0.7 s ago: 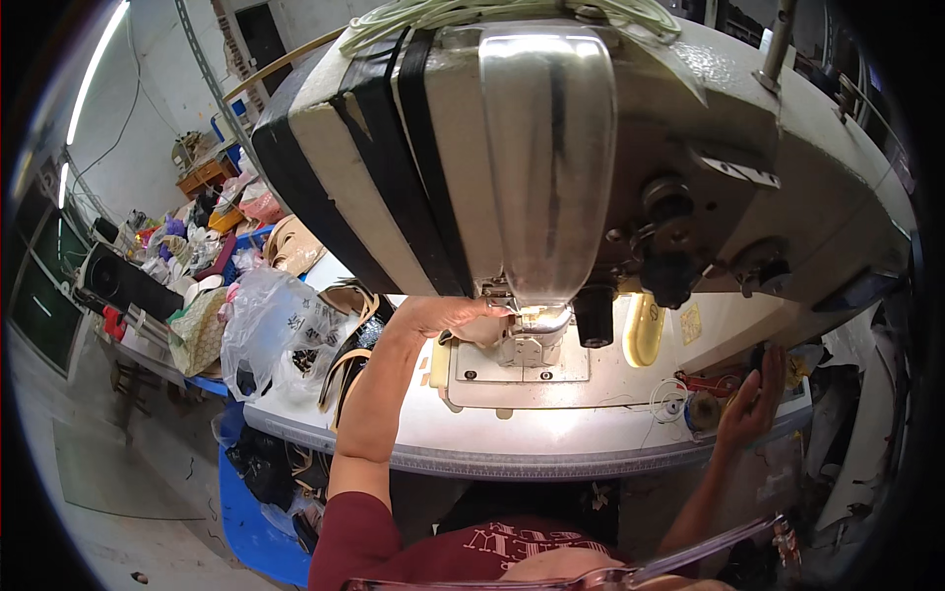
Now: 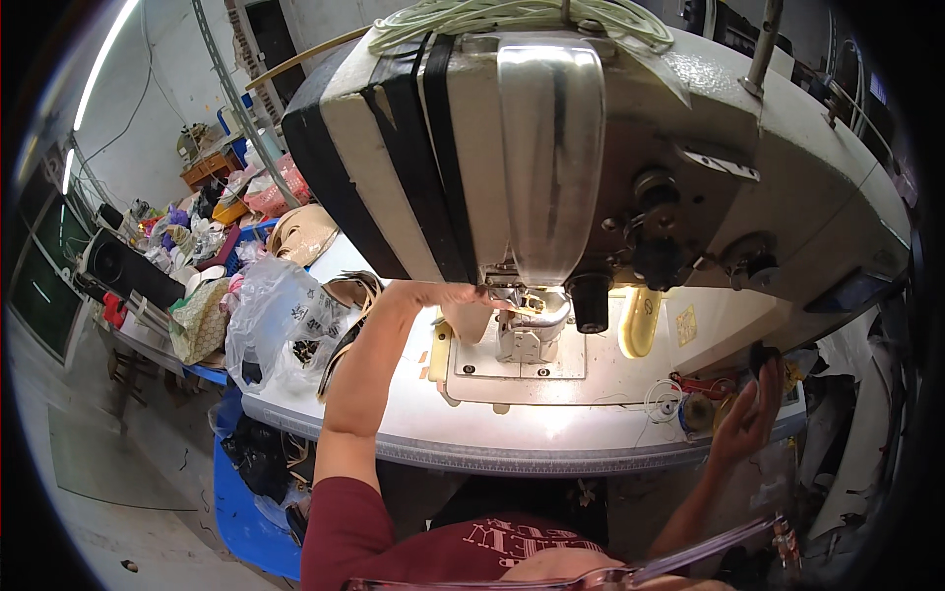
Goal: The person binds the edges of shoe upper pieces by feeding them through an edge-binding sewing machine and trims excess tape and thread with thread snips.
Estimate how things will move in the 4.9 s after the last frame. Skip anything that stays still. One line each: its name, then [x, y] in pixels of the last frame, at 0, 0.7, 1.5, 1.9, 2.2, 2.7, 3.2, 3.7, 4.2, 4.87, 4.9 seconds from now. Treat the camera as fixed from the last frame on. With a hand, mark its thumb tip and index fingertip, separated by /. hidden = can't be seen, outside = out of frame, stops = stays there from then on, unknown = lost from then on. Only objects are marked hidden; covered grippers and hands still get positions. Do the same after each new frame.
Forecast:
black shoe upper with beige lining: [471, 318] [511, 312] [521, 381] [516, 387] [510, 385] [498, 373] [498, 364] [499, 337] [507, 315] [522, 342] [522, 342]
small dark thread snips: hidden hidden hidden hidden hidden hidden hidden [584, 391] [589, 364] [580, 388] [582, 387]
left hand: [489, 289]/[492, 282] [510, 327]/[511, 342] [530, 400]/[518, 405] [528, 372]/[520, 381] [529, 343]/[520, 355] [514, 405]/[516, 382] [525, 395]/[522, 366] [530, 365]/[532, 349] [529, 338]/[538, 343] [522, 338]/[524, 353] [525, 341]/[527, 357]
right hand: [756, 386]/[768, 364] [662, 406]/[672, 385] [572, 346]/[561, 319] [556, 358]/[533, 316] [556, 356]/[532, 314] [575, 430]/[576, 406] [621, 417]/[636, 404] [560, 378]/[567, 375] [559, 349]/[560, 346] [550, 378]/[549, 366] [550, 379]/[549, 367]

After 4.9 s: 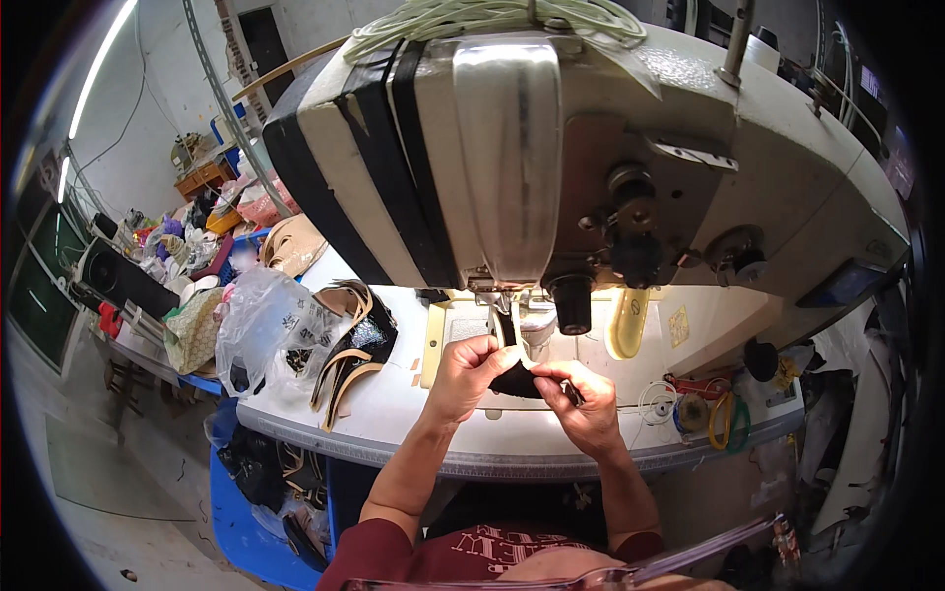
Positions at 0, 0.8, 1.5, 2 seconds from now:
black shoe upper with beige lining: [509, 347] [503, 333] [495, 315] [494, 306]
small dark thread snips: [571, 392] [566, 366] [544, 378] [539, 394]
left hand: [513, 347]/[516, 362] [506, 329]/[508, 341] [501, 332]/[496, 355] [497, 317]/[496, 321]
right hand: [539, 383]/[537, 372] [538, 352]/[542, 330] [516, 362]/[518, 345] [513, 383]/[511, 352]

